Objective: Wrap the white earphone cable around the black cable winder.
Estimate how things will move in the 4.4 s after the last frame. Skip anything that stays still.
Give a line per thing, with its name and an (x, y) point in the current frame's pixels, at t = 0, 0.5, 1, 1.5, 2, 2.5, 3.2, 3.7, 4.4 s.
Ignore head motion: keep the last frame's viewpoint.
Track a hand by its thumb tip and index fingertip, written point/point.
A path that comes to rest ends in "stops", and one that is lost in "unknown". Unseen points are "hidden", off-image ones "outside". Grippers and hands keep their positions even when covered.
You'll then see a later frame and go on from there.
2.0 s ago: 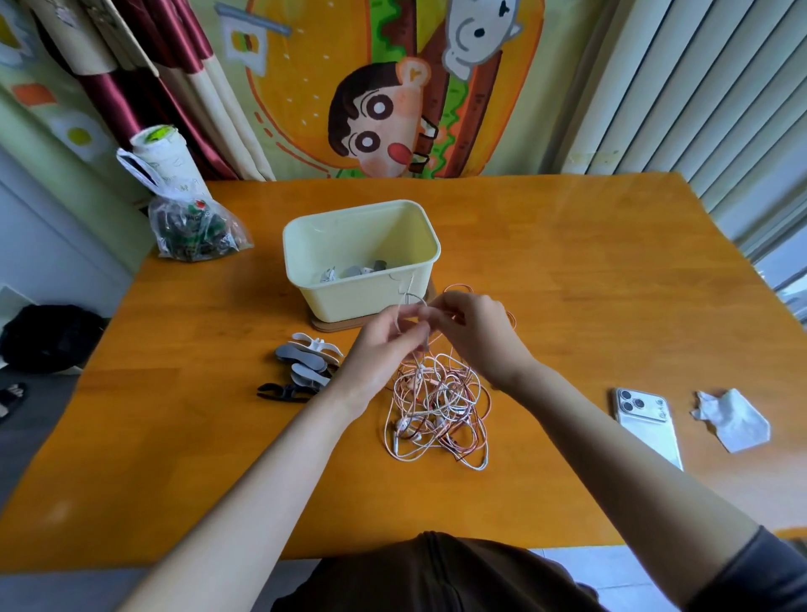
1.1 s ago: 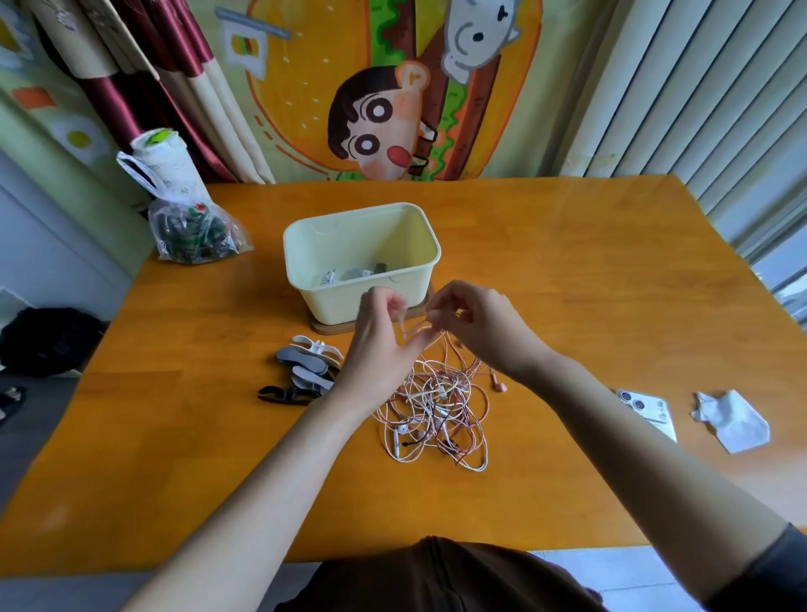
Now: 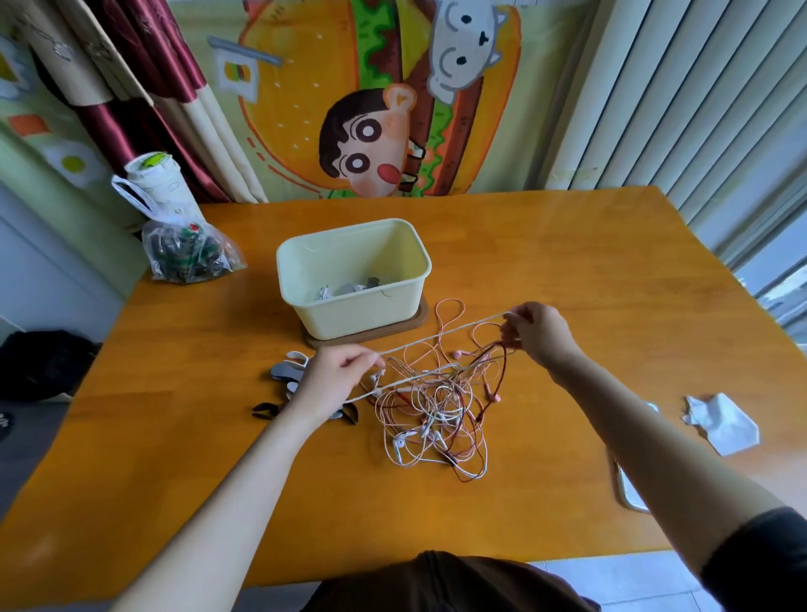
left hand: (372, 350)/(385, 363) (434, 330)/(431, 318) (427, 337)/(430, 330) (409, 330)/(413, 334) (388, 330)/(397, 339) (410, 337)/(416, 344) (374, 344)/(381, 352) (395, 345)/(393, 349) (343, 375)/(348, 378)
right hand: (507, 315)/(504, 321) (410, 304)/(412, 312) (414, 316)/(414, 322) (418, 329)/(406, 340) (438, 311)/(428, 326) (414, 345)/(419, 368) (448, 313)/(446, 338) (443, 367)/(448, 368) (470, 328)/(471, 344)

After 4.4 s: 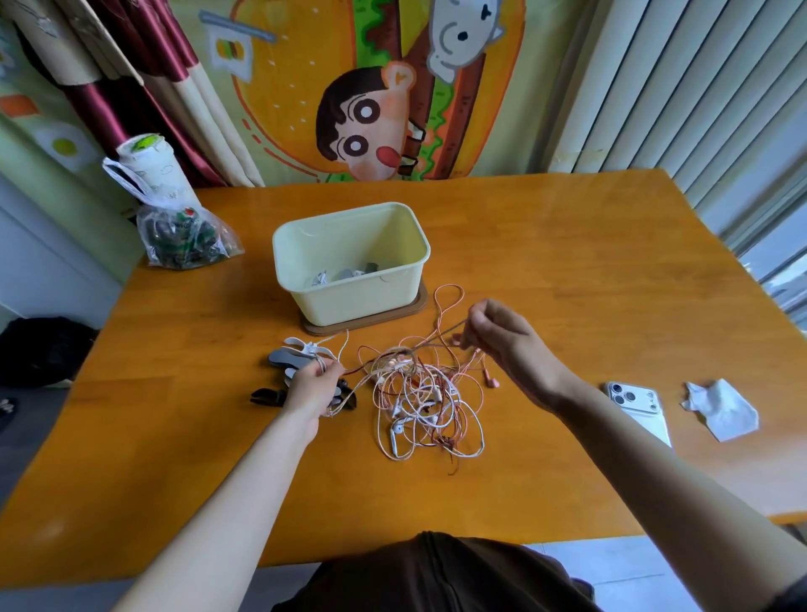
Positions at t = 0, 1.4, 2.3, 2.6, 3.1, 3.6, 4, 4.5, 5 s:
tangled bunch of white, pink and red earphones: (424, 399) (423, 404) (396, 400) (400, 408) (405, 412) (408, 420) (408, 417) (413, 408) (412, 405)
left hand: (340, 361)/(345, 364) (354, 347)/(362, 357) (383, 288)/(391, 292) (411, 332)/(412, 340) (407, 383)/(408, 391) (419, 381)/(421, 388) (422, 382)/(422, 374) (407, 361)/(409, 354) (409, 367)/(405, 358)
right hand: (468, 313)/(469, 329) (525, 262)/(505, 282) (435, 309)/(420, 315) (420, 340)/(426, 299) (483, 305)/(473, 320) (416, 377)/(411, 363) (423, 360)/(427, 373) (458, 306)/(451, 326) (479, 279)/(468, 296)

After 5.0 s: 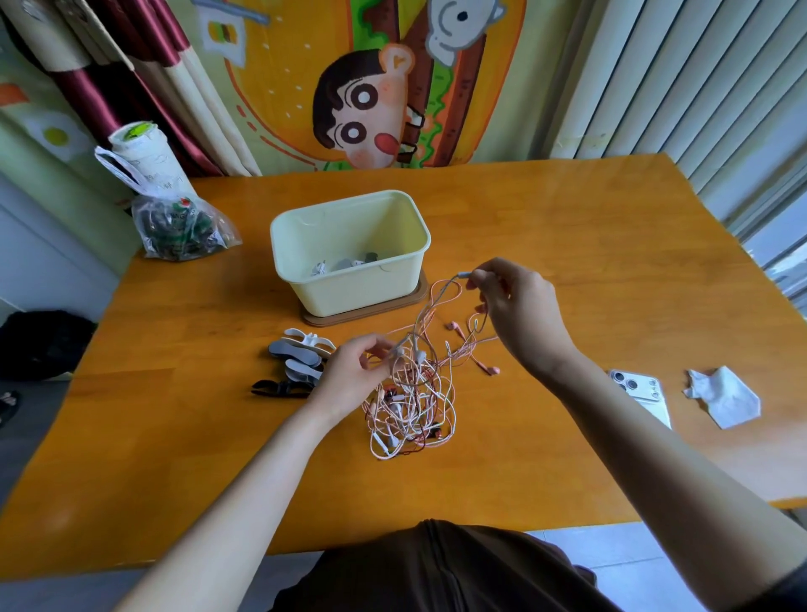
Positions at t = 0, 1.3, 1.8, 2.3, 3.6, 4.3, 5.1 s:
tangled bunch of white, pink and red earphones: (414, 395) (411, 391) (413, 397) (414, 395) (411, 401) (402, 398) (395, 406)
left hand: (410, 357)/(406, 348) (390, 357)/(377, 350) (380, 363)/(389, 358) (400, 331)/(391, 287) (396, 370)/(403, 348) (351, 330)/(365, 346) (357, 379)/(365, 371)
right hand: (480, 267)/(469, 285) (480, 287)/(469, 303) (492, 298)/(478, 314) (470, 271)/(459, 288) (471, 286)/(463, 304) (448, 324)/(461, 350) (398, 366)/(417, 375)

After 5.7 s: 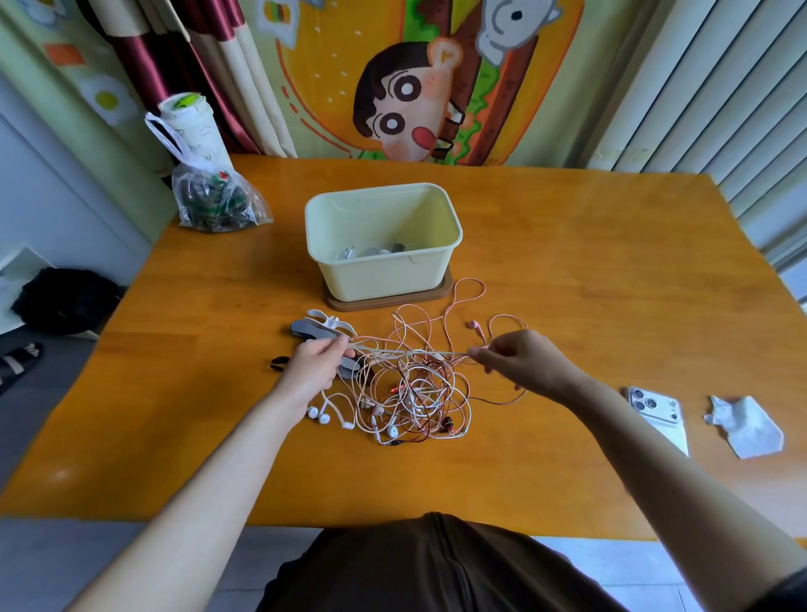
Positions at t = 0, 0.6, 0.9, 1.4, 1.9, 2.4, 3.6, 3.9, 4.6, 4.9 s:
tangled bunch of white, pink and red earphones: (411, 389) (416, 393) (413, 391) (416, 388) (418, 392) (442, 404) (438, 391) (434, 392) stops
left hand: (343, 335)/(355, 354) (425, 330)/(439, 353) (336, 327)/(353, 347) (355, 330)/(368, 312) (410, 304)/(424, 326) (334, 308)/(354, 320) (400, 324)/(415, 348) (437, 325)/(439, 343) (423, 317)/(435, 326) (410, 307)/(422, 317)
right hand: (465, 347)/(488, 375) (434, 322)/(445, 353) (451, 343)/(464, 368) (463, 306)/(469, 332) (446, 329)/(455, 352) (469, 348)/(471, 365) (472, 326)/(466, 336) (465, 322)/(461, 331) (443, 339)/(441, 341) (461, 344)/(459, 338)

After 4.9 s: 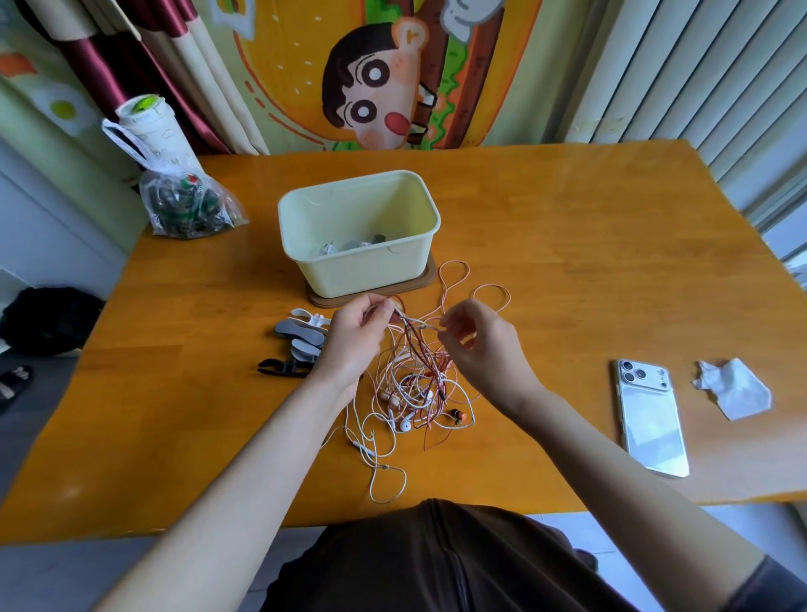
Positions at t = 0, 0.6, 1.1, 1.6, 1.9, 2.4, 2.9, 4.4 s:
tangled bunch of white, pink and red earphones: (414, 382) (413, 381) (415, 379) (432, 367) (426, 376) (424, 378) (416, 379) (422, 391)
left hand: (388, 299)/(401, 308) (380, 298)/(392, 308) (363, 293)/(377, 297) (349, 291)/(363, 293) (381, 294)/(395, 301) (365, 290)/(379, 296) (364, 291)/(380, 296) (388, 312)/(398, 317)
right hand: (443, 332)/(440, 326) (417, 323)/(415, 325) (443, 336)/(435, 320) (473, 318)/(476, 313) (441, 316)/(457, 309) (411, 333)/(420, 321) (404, 325)/(403, 305) (395, 339)/(398, 321)

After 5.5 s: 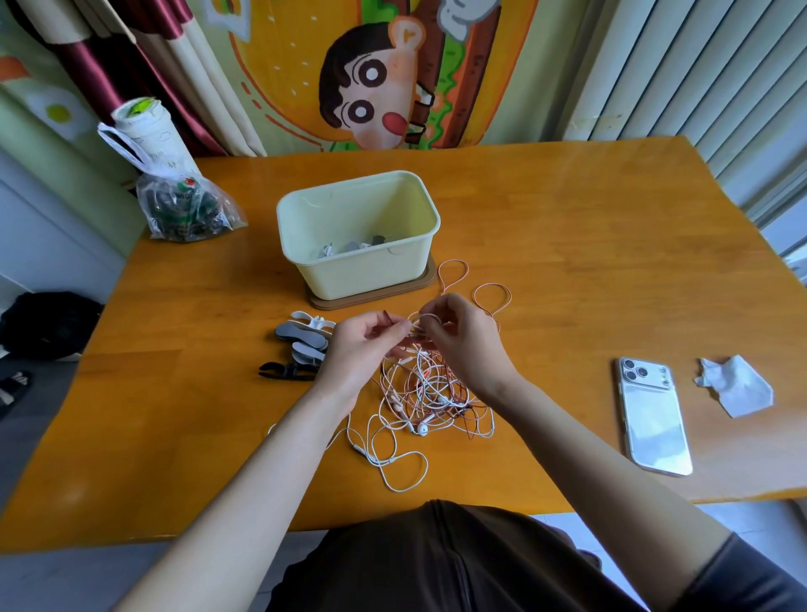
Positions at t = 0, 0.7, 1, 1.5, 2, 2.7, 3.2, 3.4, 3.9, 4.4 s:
left hand: (407, 323)/(410, 324) (396, 303)/(401, 308) (400, 302)/(406, 308) (426, 314)/(430, 310) (426, 345)/(426, 349) (432, 321)/(437, 330) (429, 320)/(430, 319) (417, 307)/(417, 310) (410, 304)/(413, 312) (413, 302)/(413, 310)
right hand: (428, 314)/(423, 315) (419, 336)/(414, 327) (416, 324)/(414, 325) (436, 302)/(435, 301) (479, 258)/(478, 263) (434, 306)/(428, 314) (436, 318)/(445, 312) (429, 324)/(435, 317) (429, 317)/(424, 313) (411, 318)/(423, 312)

